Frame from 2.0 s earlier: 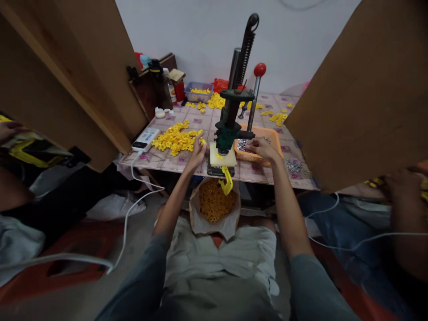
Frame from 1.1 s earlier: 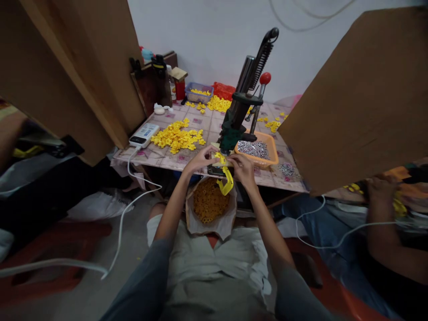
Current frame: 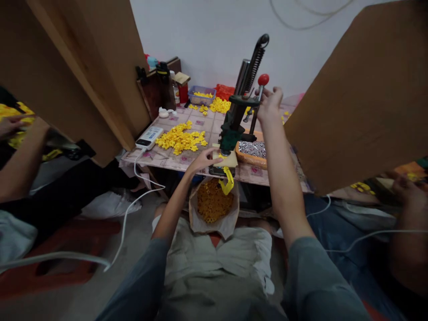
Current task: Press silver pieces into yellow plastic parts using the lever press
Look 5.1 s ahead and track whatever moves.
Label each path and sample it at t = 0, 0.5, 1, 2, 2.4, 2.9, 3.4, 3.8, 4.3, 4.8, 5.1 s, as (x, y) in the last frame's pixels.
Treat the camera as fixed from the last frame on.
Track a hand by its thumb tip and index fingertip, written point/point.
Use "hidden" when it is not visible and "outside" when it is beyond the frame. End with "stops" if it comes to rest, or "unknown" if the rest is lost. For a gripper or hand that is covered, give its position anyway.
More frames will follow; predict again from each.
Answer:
press lever with red ball knob: (259, 98) (271, 97) (260, 98) (260, 98) (260, 98) (260, 98) (278, 112) (260, 98) stops
small yellow plastic part: (222, 157) (224, 158) (224, 158) (224, 158) (222, 170) hidden hidden hidden hidden hidden hidden
small yellow plastic part: hidden hidden (208, 138) (218, 148) (222, 156) stops
small yellow plastic part: hidden hidden hidden hidden hidden hidden hidden hidden hidden (206, 138) (218, 150)
left hand: (223, 158)/(221, 152) (211, 138)/(211, 132) (212, 139)/(212, 134) (219, 152)/(218, 147) (222, 159)/(220, 154) (223, 161)/(222, 155) (209, 142)/(208, 137) (209, 138)/(208, 135) (211, 140)/(211, 139) (210, 139)/(207, 134) (220, 152)/(216, 148)
right hand: (285, 78)/(260, 85) (272, 123)/(256, 121) unknown

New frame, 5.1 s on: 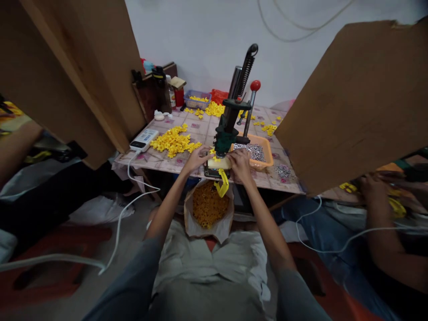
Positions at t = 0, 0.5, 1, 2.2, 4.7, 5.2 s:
small yellow plastic part: (212, 152) (216, 160) (216, 158) (216, 160) hidden hidden
small yellow plastic part: hidden hidden hidden (199, 144) (218, 157) (218, 157)
left hand: (214, 154)/(211, 150) (217, 164)/(214, 159) (217, 162)/(215, 156) (203, 146)/(200, 147) (202, 147)/(201, 145) (208, 144)/(206, 144)
right hand: (231, 154)/(228, 155) (221, 161)/(217, 161) (267, 90)/(251, 94) (240, 154)/(242, 156) (246, 133)/(243, 138) (237, 153)/(239, 157)

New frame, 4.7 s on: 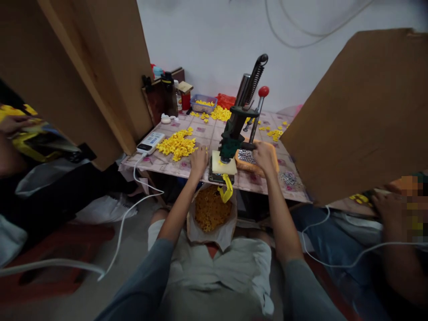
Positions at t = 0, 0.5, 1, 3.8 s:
small yellow plastic part: hidden (208, 150) (211, 152) (223, 165)
left hand: (207, 152)/(207, 150) (214, 150)/(211, 150) (214, 153)/(215, 151) (215, 157)/(214, 152)
right hand: (252, 140)/(249, 146) (242, 160)/(244, 164) (246, 155)/(244, 156) (248, 155)/(248, 161)

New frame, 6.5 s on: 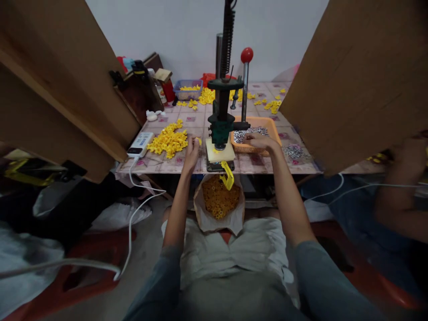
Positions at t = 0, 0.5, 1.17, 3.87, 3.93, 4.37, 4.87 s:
small yellow plastic part: (217, 152) (217, 152) (210, 172) hidden hidden hidden hidden
small yellow plastic part: (199, 141) (207, 142) (213, 150) (217, 152) stops
small yellow plastic part: hidden hidden hidden (196, 141) (197, 140) (211, 143) (212, 147)
left hand: (197, 139)/(201, 139) (212, 144)/(207, 140) (217, 153)/(215, 149) (200, 142)/(197, 141) (201, 142)/(198, 140) (213, 146)/(211, 140) (216, 151)/(214, 145)
right hand: (245, 143)/(245, 145) (237, 143)/(230, 142) (224, 155)/(220, 155) unknown

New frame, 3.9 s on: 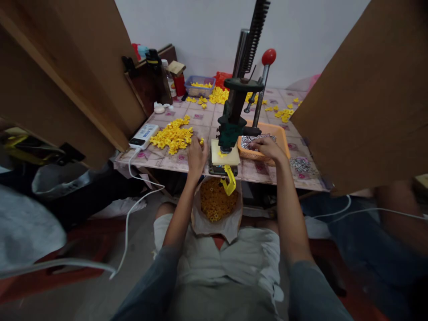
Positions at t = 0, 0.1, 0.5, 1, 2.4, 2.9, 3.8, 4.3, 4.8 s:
press lever with red ball knob: (263, 81) (263, 81) (263, 81) (263, 81) (282, 125) (264, 83) stops
small yellow plastic part: (201, 141) (203, 140) (217, 145) (217, 150) (224, 157) (224, 157) (224, 157) (224, 157) hidden
small yellow plastic part: hidden hidden hidden hidden hidden (196, 139) (219, 150) (221, 158) (221, 154)
left hand: (205, 142)/(203, 141) (207, 142)/(203, 140) (218, 148)/(217, 142) (221, 154)/(220, 148) (201, 147)/(194, 139) (201, 147)/(202, 140) (220, 154)/(220, 148) (222, 163)/(222, 155) (222, 157)/(220, 145)

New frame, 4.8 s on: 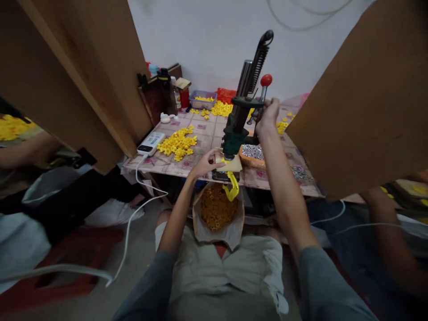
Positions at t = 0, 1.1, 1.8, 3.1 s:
press lever with red ball knob: (262, 101) (263, 101) (263, 101) (278, 94)
small yellow plastic part: hidden (210, 150) (221, 155) (228, 161)
left hand: (225, 163)/(223, 152) (210, 149)/(212, 148) (221, 156)/(223, 151) (218, 151)/(216, 144)
right hand: (276, 82)/(253, 97) (248, 153)/(249, 157) (246, 152)/(245, 155) (292, 106)/(257, 106)

